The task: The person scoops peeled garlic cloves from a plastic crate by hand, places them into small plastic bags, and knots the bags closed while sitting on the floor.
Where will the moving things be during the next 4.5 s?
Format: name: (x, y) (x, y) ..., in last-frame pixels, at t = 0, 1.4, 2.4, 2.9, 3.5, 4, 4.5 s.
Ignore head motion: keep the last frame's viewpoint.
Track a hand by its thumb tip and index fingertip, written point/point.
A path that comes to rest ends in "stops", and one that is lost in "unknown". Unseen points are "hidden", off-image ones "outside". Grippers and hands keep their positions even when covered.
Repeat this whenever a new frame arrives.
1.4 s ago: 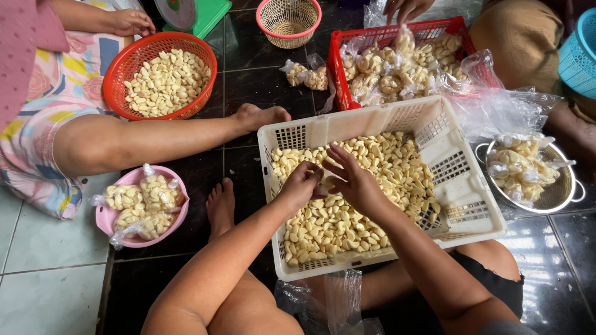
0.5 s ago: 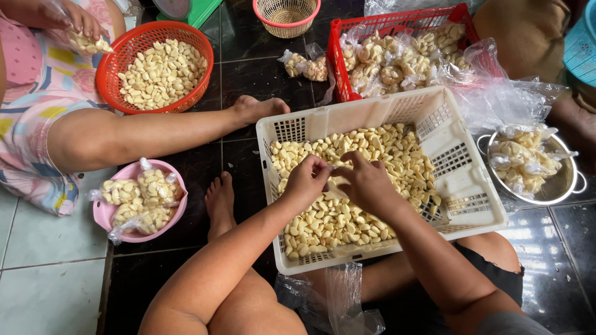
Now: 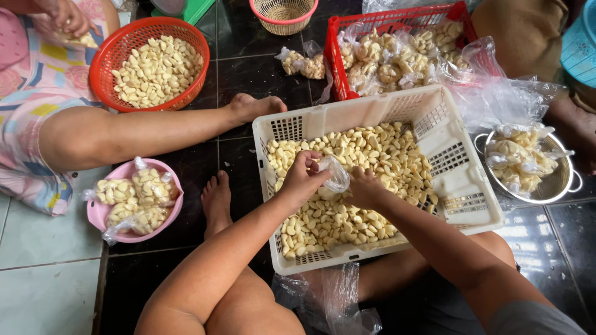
small clear plastic bag of garlic: (333, 175) (328, 181) (327, 181) (334, 164) (309, 134) (341, 194) (338, 179)
left hand: (332, 172)/(319, 158) (322, 172)/(324, 164) (335, 168)/(316, 145) (318, 150)/(338, 188) (312, 158)/(333, 161) (327, 199)/(331, 148) (326, 176)/(297, 131)
right hand: (340, 203)/(342, 177) (338, 170)/(330, 160) (340, 145)/(330, 147) (335, 137)/(336, 137) (348, 175)/(335, 173) (328, 181)/(329, 182) (331, 187)/(336, 182)

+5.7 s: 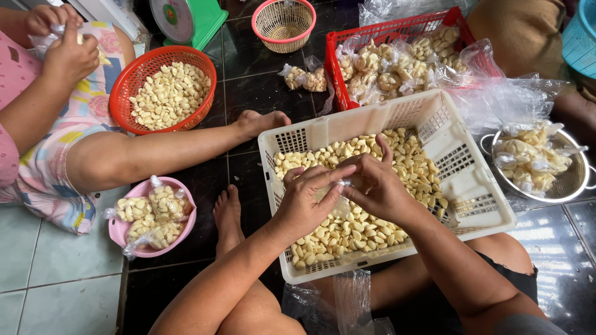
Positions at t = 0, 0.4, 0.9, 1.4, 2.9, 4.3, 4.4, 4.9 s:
small clear plastic bag of garlic: (337, 200) (345, 199) (346, 195) (334, 190) (570, 171) stops
small clear plastic bag of garlic: (353, 300) (353, 300) (353, 300) (353, 300) (353, 300) (360, 172) (365, 171) (337, 178)
left hand: (340, 191)/(353, 170) (344, 182)/(357, 170) (342, 184)/(358, 169) (335, 186)/(338, 153) (322, 173)/(304, 139) (338, 176)/(343, 178) (340, 176)/(343, 175) (365, 198)/(350, 175)
right hand: (337, 189)/(350, 181) (339, 183)/(352, 182) (345, 175)/(355, 176) (342, 200)/(333, 173) (490, 170)/(496, 166) (394, 163)/(383, 162) (430, 156)/(375, 157) (355, 190)/(355, 188)

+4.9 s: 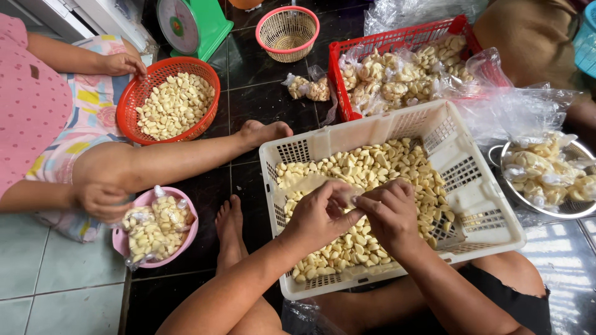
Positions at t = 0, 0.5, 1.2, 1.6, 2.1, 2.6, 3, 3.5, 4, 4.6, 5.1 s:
small clear plastic bag of garlic: (335, 194) (338, 176) (340, 200) (343, 190) (338, 206) (332, 204) (332, 219) (338, 228) (333, 219) (332, 204) (328, 199)
left hand: (363, 214)/(349, 190) (330, 201)/(319, 206) (329, 196)/(331, 197) (331, 210)/(327, 208) (327, 209)/(323, 189) (331, 205)/(329, 202) (325, 209)/(321, 206) (334, 220)/(332, 210) (327, 207)/(326, 204) (320, 194)/(319, 189) (322, 187)/(317, 186)
right hand: (354, 205)/(354, 203) (370, 196)/(367, 196) (346, 213)/(341, 194) (346, 203)/(344, 207) (348, 204)/(353, 196) (336, 216)/(333, 215) (343, 178)/(347, 167) (329, 216)/(326, 194) (331, 206)/(329, 198) (338, 163)/(342, 156) (334, 174)/(337, 172)

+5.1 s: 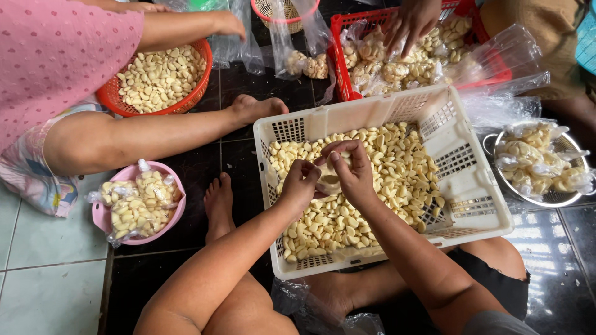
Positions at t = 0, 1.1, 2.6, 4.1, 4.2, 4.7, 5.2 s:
small clear plastic bag of garlic: (328, 180) (328, 191) (318, 188) (325, 173) (328, 174) (329, 182) (342, 165)
left hand: (318, 168)/(313, 167) (325, 175)/(321, 174) (306, 169)/(306, 170) (312, 156)/(312, 142) (308, 159)/(304, 134) (327, 185)/(337, 188) (322, 164)/(314, 158)
right hand: (333, 154)/(336, 152) (341, 161)/(346, 153) (325, 172)/(313, 162) (338, 161)/(340, 158) (332, 159)/(333, 156) (382, 124)/(387, 99) (335, 166)/(331, 161)

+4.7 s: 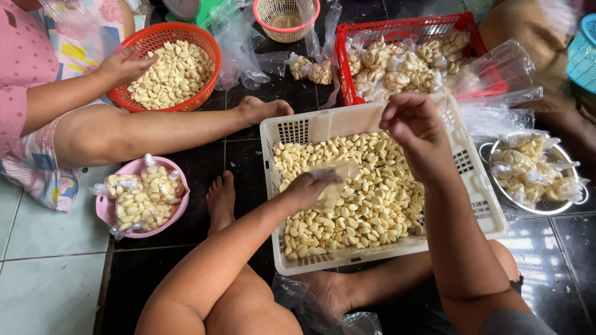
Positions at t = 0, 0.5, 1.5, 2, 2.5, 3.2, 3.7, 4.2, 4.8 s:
small clear plastic bag of garlic: (333, 181) (350, 163) (329, 142) (356, 179) (348, 182) (348, 176) (378, 170) (367, 175) (352, 186)
left hand: (332, 184)/(341, 188) (328, 164)/(320, 158) (319, 165)/(312, 189) (324, 199)/(351, 159) (321, 178)/(290, 154) (329, 190)/(335, 146) (345, 181)/(363, 172) (342, 181)/(355, 169) (340, 187)/(342, 181)
right hand: (388, 125)/(393, 102) (339, 167)/(335, 163) (334, 178)/(326, 180) (328, 188)/(332, 193) (335, 184)/(335, 186) (327, 188)/(330, 167) (339, 178)/(349, 180) (341, 183)/(348, 183) (342, 192)/(349, 188)

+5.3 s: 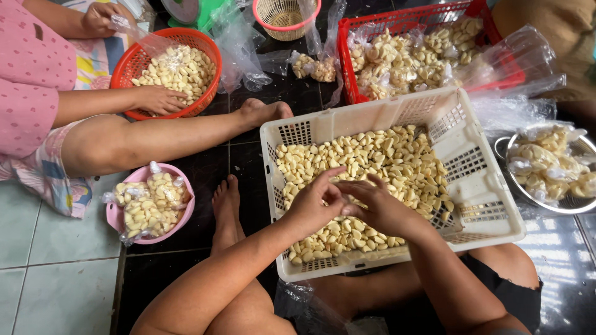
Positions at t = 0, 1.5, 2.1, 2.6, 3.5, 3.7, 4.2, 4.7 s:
small clear plastic bag of garlic: (335, 197) (575, 159) (579, 166) stops
empty clear plastic bag: hidden hidden hidden (401, 187) (377, 186) (387, 183) (373, 191) (344, 152)
left hand: (343, 204)/(346, 169) (314, 178)/(301, 143) (313, 177)/(312, 150) (298, 159)/(338, 165) (362, 225)/(354, 203) (356, 217)/(356, 213) (326, 172)/(331, 175) (324, 174)/(331, 170)
right hand: (338, 209)/(333, 191) (529, 153)/(552, 136) (315, 321)/(310, 313) (397, 156)/(382, 157) (383, 160)/(370, 154) (400, 156)/(386, 156) (409, 164)/(391, 157) (362, 212)/(377, 158)

